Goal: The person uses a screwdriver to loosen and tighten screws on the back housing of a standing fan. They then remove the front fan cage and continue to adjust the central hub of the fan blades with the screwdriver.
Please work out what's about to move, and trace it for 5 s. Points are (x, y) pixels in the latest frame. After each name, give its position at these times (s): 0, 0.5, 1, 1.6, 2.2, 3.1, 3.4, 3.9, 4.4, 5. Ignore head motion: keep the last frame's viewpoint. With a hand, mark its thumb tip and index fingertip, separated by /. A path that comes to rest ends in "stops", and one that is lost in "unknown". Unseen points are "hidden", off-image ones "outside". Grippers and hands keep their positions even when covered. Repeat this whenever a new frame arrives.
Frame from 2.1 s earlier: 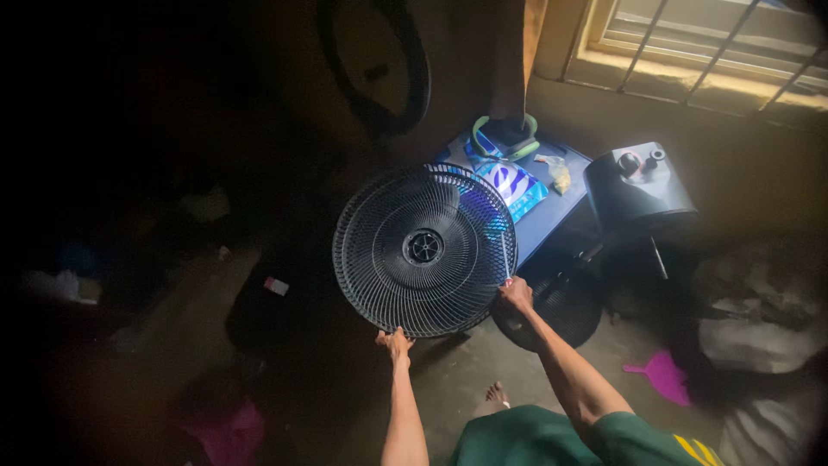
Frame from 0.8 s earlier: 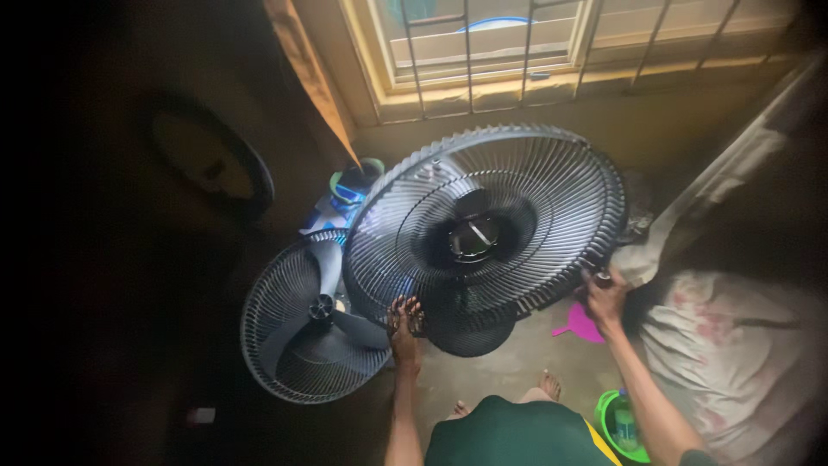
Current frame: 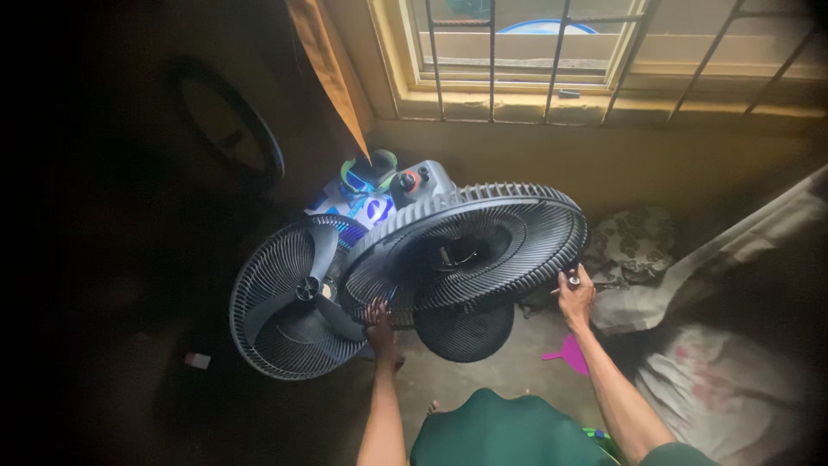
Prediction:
black rear fan grille: (463, 252) (455, 245) (453, 248) (465, 257) (487, 325) stops
red and grey handled screwdriver: (573, 277) (568, 270) (563, 271) (565, 271) (506, 339) (347, 317) (335, 289) (331, 289) (328, 297) (341, 302)
left hand: (380, 302)/(382, 295) (371, 294)/(369, 284) (371, 295)/(366, 289) (373, 292)/(381, 299) (407, 362)/(406, 353) (313, 354)/(319, 347) (321, 328)/(322, 321) (341, 315)/(334, 300) (335, 314)/(334, 305) (333, 310)/(332, 303)
right hand: (559, 271)/(566, 270) (552, 266)/(560, 254) (548, 267)/(564, 247) (550, 271)/(566, 244) (496, 354)/(493, 347) (340, 339)/(339, 338) (332, 308)/(330, 301) (334, 308)/(333, 295) (327, 315)/(326, 298) (338, 317)/(339, 306)

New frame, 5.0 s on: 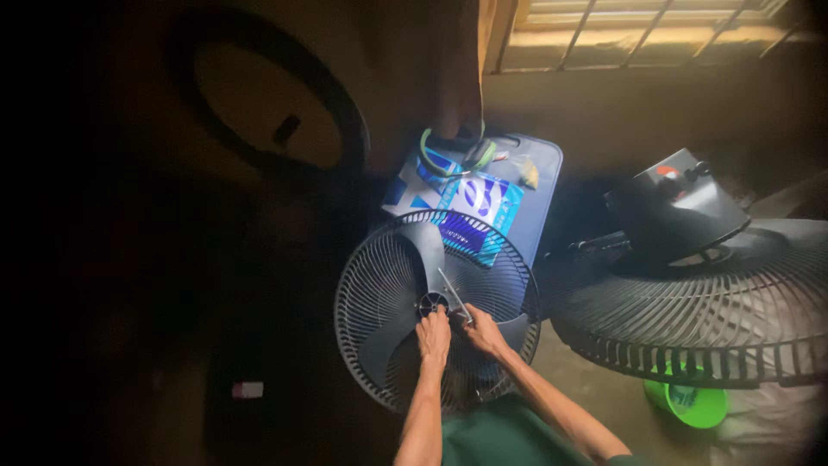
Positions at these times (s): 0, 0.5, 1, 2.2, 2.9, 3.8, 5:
red and grey handled screwdriver: (461, 304) (458, 297) (461, 293) (462, 292) (460, 290) (446, 281) (452, 275)
left hand: (448, 313)/(441, 304) (441, 308)/(442, 311) (448, 313)/(446, 313) (447, 313)/(446, 318) (438, 310)/(439, 314) (404, 310)/(435, 305) (412, 299)/(430, 288)
right hand: (464, 322)/(457, 308) (463, 317)/(457, 302) (463, 312)/(458, 299) (462, 313)/(456, 297) (462, 313)/(456, 300) (435, 307)/(434, 291) (428, 291)/(431, 271)

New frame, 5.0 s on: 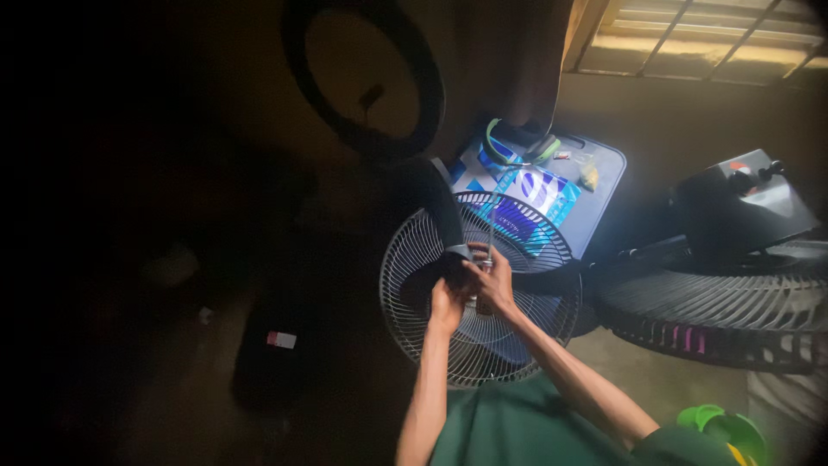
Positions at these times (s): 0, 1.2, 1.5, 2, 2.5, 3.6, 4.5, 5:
red and grey handled screwdriver: (490, 252) (503, 279) (502, 286) (498, 291) (472, 307) (512, 357) (711, 414) (770, 436)
three-blade fan propeller: (455, 265) (461, 283) (464, 284) (460, 290) stops
small metal screw: hidden hidden hidden hidden hidden (456, 316) (627, 331) (660, 309)
left hand: (446, 274)/(465, 267) (460, 283)/(465, 274) (460, 280)/(467, 271) (448, 283)/(457, 276) (430, 295)/(440, 287) (449, 314)/(458, 306) (629, 323)/(629, 322) (651, 314)/(654, 313)
right hand: (465, 263)/(470, 246) (488, 289)/(489, 282) (484, 299)/(485, 292) (484, 302)/(483, 298) (476, 320)/(465, 314) (525, 375)/(514, 358) (717, 425)/(694, 410) (766, 432)/(735, 418)

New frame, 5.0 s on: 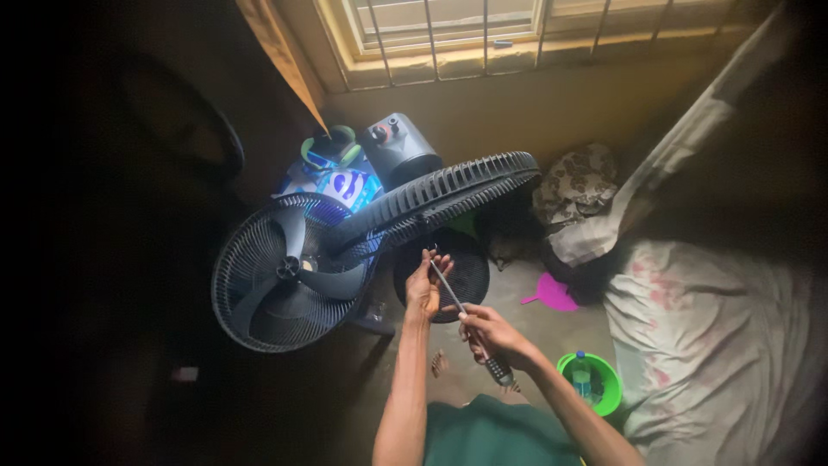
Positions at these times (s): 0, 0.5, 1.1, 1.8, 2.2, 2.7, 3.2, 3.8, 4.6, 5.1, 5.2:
black rear fan grille: (433, 203) (433, 203) (444, 218) (424, 216) (420, 208) (416, 207) (426, 209) (425, 211) (424, 200) (421, 203) (419, 207)
red and grey handled screwdriver: (470, 321) (466, 297) (484, 280) (493, 268) (489, 261) (474, 252) (478, 253) (474, 250) (463, 241) (456, 243) (455, 245)
small metal screw: (433, 251) (441, 237) (433, 225) (425, 213) (422, 205) hidden hidden hidden hidden hidden hidden
left hand: (423, 255)/(433, 256) (434, 235)/(446, 235) (424, 235)/(432, 233) (416, 208)/(416, 208) (408, 206)/(409, 202) (423, 213)/(408, 197) (415, 207)/(413, 199) (411, 209)/(416, 204) (426, 219)/(417, 209) (409, 217)/(412, 210) (416, 217)/(414, 207)
right hand: (461, 317)/(449, 314) (459, 295)/(450, 282) (479, 279)/(468, 266) (492, 272)/(476, 262) (486, 263)/(471, 253) (468, 250)/(454, 243) (472, 249)/(457, 241) (468, 248)/(454, 238) (452, 231)/(442, 224) (446, 234)/(435, 227) (444, 235)/(433, 228)

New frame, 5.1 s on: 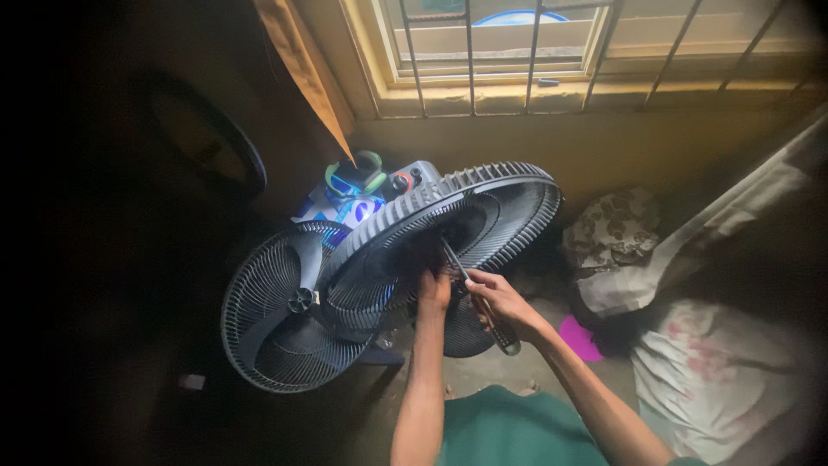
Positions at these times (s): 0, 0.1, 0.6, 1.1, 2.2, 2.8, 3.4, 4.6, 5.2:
black rear fan grille: (442, 243) (440, 247) (442, 237) (440, 241) (449, 279) (441, 241) (437, 239) (430, 237) (431, 234)
red and grey handled screwdriver: (477, 294) (476, 297) (474, 293) (477, 294) (492, 342) (472, 298) (469, 294) (464, 286) (464, 289)
left hand: (429, 253)/(433, 245) (437, 253)/(435, 243) (425, 243)/(429, 232) (441, 258)/(433, 245) (448, 293)/(437, 276) (431, 254)/(432, 245) (420, 247)/(423, 239) (413, 239)/(423, 230) (415, 240)/(427, 238)
right hand: (468, 285)/(456, 274) (466, 287)/(454, 275) (463, 279)/(452, 268) (467, 283)/(455, 274) (477, 321)/(465, 305) (463, 286)/(451, 271) (456, 280)/(445, 264) (455, 273)/(442, 263) (451, 275)/(437, 265)

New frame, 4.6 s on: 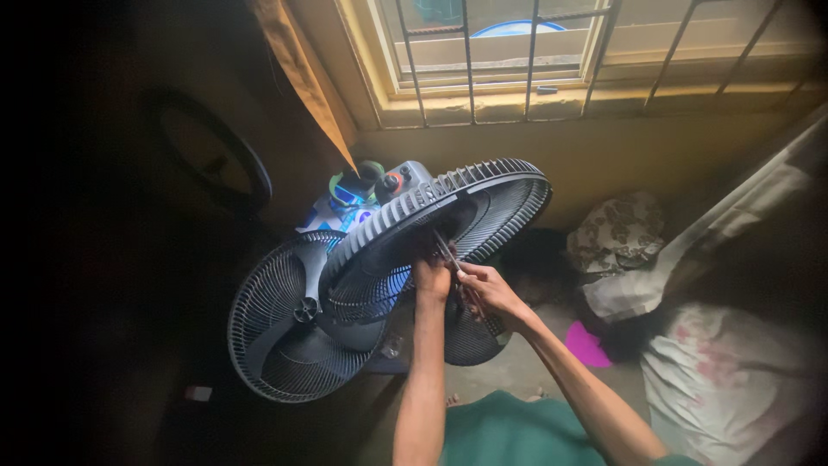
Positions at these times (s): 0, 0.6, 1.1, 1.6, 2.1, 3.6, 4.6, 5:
left hand: (418, 242)/(428, 234) (420, 244)/(431, 242) (428, 243)/(433, 246) (429, 245)/(435, 250) (430, 236)/(438, 234) (426, 232)/(432, 230) stops
right hand: (459, 274)/(447, 264) (456, 276)/(442, 267) (458, 273)/(446, 261) (452, 273)/(439, 257) (453, 279)/(457, 278) (462, 278)/(452, 293) stops

